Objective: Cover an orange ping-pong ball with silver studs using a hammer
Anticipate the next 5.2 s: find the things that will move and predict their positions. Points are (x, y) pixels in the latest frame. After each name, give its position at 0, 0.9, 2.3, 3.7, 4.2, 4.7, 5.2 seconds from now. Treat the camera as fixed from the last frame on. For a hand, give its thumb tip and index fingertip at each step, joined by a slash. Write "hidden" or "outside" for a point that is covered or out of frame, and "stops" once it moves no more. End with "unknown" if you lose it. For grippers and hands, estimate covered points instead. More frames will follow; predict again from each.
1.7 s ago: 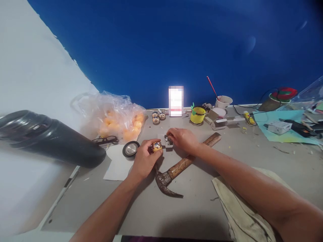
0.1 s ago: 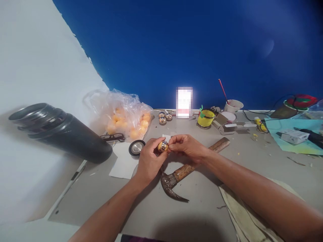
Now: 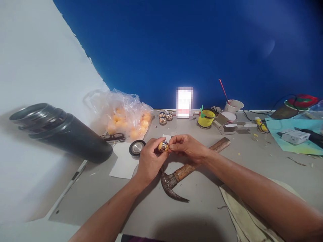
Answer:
orange ping-pong ball with silver studs: (164, 147) (162, 147) (159, 141) (154, 138) (164, 147) (165, 145) (169, 150)
claw hammer with wooden handle: (189, 169) (189, 169) (188, 168) (196, 138) (202, 167) (191, 170) (191, 170)
left hand: (166, 149)/(167, 140) (166, 149)/(165, 141) (162, 143)/(162, 135) (160, 143)/(157, 134) (168, 152)/(169, 144) (171, 151)/(169, 142) (175, 155)/(173, 146)
right hand: (167, 148)/(170, 148) (166, 149)/(169, 149) (179, 188)/(176, 176) (184, 147)/(170, 145) (182, 174)/(178, 173) (179, 141)/(180, 144) (180, 141)/(181, 143)

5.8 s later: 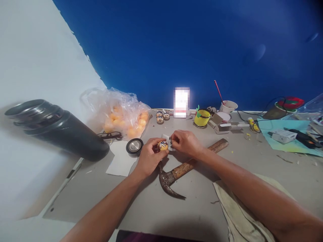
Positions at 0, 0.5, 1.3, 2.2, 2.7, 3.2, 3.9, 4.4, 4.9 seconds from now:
orange ping-pong ball with silver studs: (163, 146) (161, 144) (158, 142) (160, 144) (161, 144) (161, 145) (161, 144) (159, 143) (155, 139)
claw hammer with wooden handle: (187, 167) (187, 167) (187, 167) (187, 167) (187, 167) (187, 167) (187, 167) (187, 167) (189, 154)
left hand: (168, 151)/(166, 141) (163, 148)/(164, 138) (164, 147)/(161, 134) (164, 148)/(163, 139) (165, 148)/(163, 138) (165, 148)/(164, 138) (165, 148)/(163, 138) (163, 142)/(162, 138) (160, 143)/(157, 133)
right hand: (175, 141)/(174, 142) (172, 144)/(169, 142) (167, 144)/(169, 141) (165, 145)/(167, 144) (166, 144)/(168, 144) (166, 145)/(168, 145) (164, 146)/(168, 146) (175, 173)/(173, 164) (181, 160)/(176, 161)

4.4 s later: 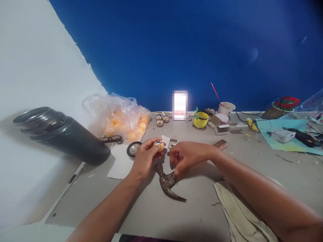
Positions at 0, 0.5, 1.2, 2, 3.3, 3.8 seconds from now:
orange ping-pong ball with silver studs: (159, 145) (155, 141) (159, 147) (154, 141) (154, 151) (155, 152)
claw hammer with wooden handle: (187, 169) (188, 155) (189, 137) (193, 162) (190, 170) (190, 170)
left hand: (162, 145)/(162, 141) (160, 146)/(157, 136) (165, 150)/(164, 149) (160, 143)/(157, 137) (155, 138)/(159, 150) (155, 137)/(161, 151)
right hand: (175, 175)/(174, 166) (180, 161)/(176, 163) (173, 140)/(166, 137) (173, 180)/(172, 172) (169, 164)/(172, 164) (171, 145)/(173, 145)

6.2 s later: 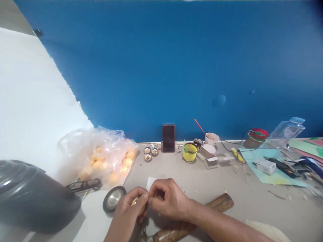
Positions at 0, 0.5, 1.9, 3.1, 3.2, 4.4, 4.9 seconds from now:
orange ping-pong ball with silver studs: (136, 201) (142, 202) (139, 200) (137, 202) (139, 200) (146, 192) (140, 190)
left hand: (149, 190)/(146, 205) (149, 190)/(146, 206) (145, 186)/(143, 200) (143, 184)/(143, 200) (142, 182)/(144, 195) (151, 195)/(153, 180) (139, 187)/(144, 174)
right hand: (151, 202)/(153, 204) (149, 203)/(149, 195) (151, 196)/(151, 197) (156, 195)/(156, 200) (157, 194)/(156, 199) (154, 175)/(157, 179) (151, 181)/(154, 182)

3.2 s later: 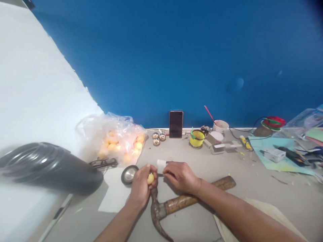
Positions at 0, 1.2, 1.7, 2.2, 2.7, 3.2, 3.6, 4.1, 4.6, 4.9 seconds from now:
orange ping-pong ball with silver studs: (150, 178) (157, 173) (152, 171) (151, 174) (151, 176) (150, 176) (149, 176) stops
left hand: (152, 164)/(154, 174) (162, 176)/(162, 163) (151, 169)/(154, 158) (144, 168)/(154, 166) (144, 172)/(154, 169) (144, 172)/(154, 169) (144, 175)/(153, 171) (142, 174)/(150, 170) unknown
right hand: (165, 174)/(165, 178) (165, 160)/(167, 163) (162, 164)/(164, 165) (155, 173)/(159, 175) (154, 174)/(159, 177) (153, 176)/(158, 178) (153, 176)/(157, 180) (151, 176)/(157, 181) (150, 177)/(156, 182) (148, 179)/(155, 181)

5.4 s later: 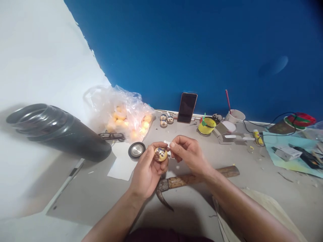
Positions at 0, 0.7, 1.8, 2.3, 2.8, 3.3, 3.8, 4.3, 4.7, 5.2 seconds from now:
orange ping-pong ball with silver studs: (160, 154) (163, 153) (137, 164) (145, 166) (143, 162) (147, 156) (150, 155) (158, 156) stops
claw hammer with wooden handle: (190, 179) (190, 179) (193, 174) (186, 167) (192, 174) (191, 177) (185, 180) stops
left hand: (154, 145)/(165, 148) (170, 152)/(168, 149) (147, 162)/(144, 164) (152, 167)/(153, 168) (153, 161)/(153, 163) (143, 148)/(151, 149) (144, 145)/(154, 146) (157, 156)/(159, 149) (159, 158)/(158, 149) (153, 156)/(157, 147)
right hand: (169, 143)/(173, 152) (172, 140)/(176, 147) (177, 179)/(168, 173) (167, 170)/(156, 163) (175, 177)/(171, 174) (169, 191)/(163, 184) (179, 147)/(179, 150) (177, 149)/(177, 151) stops

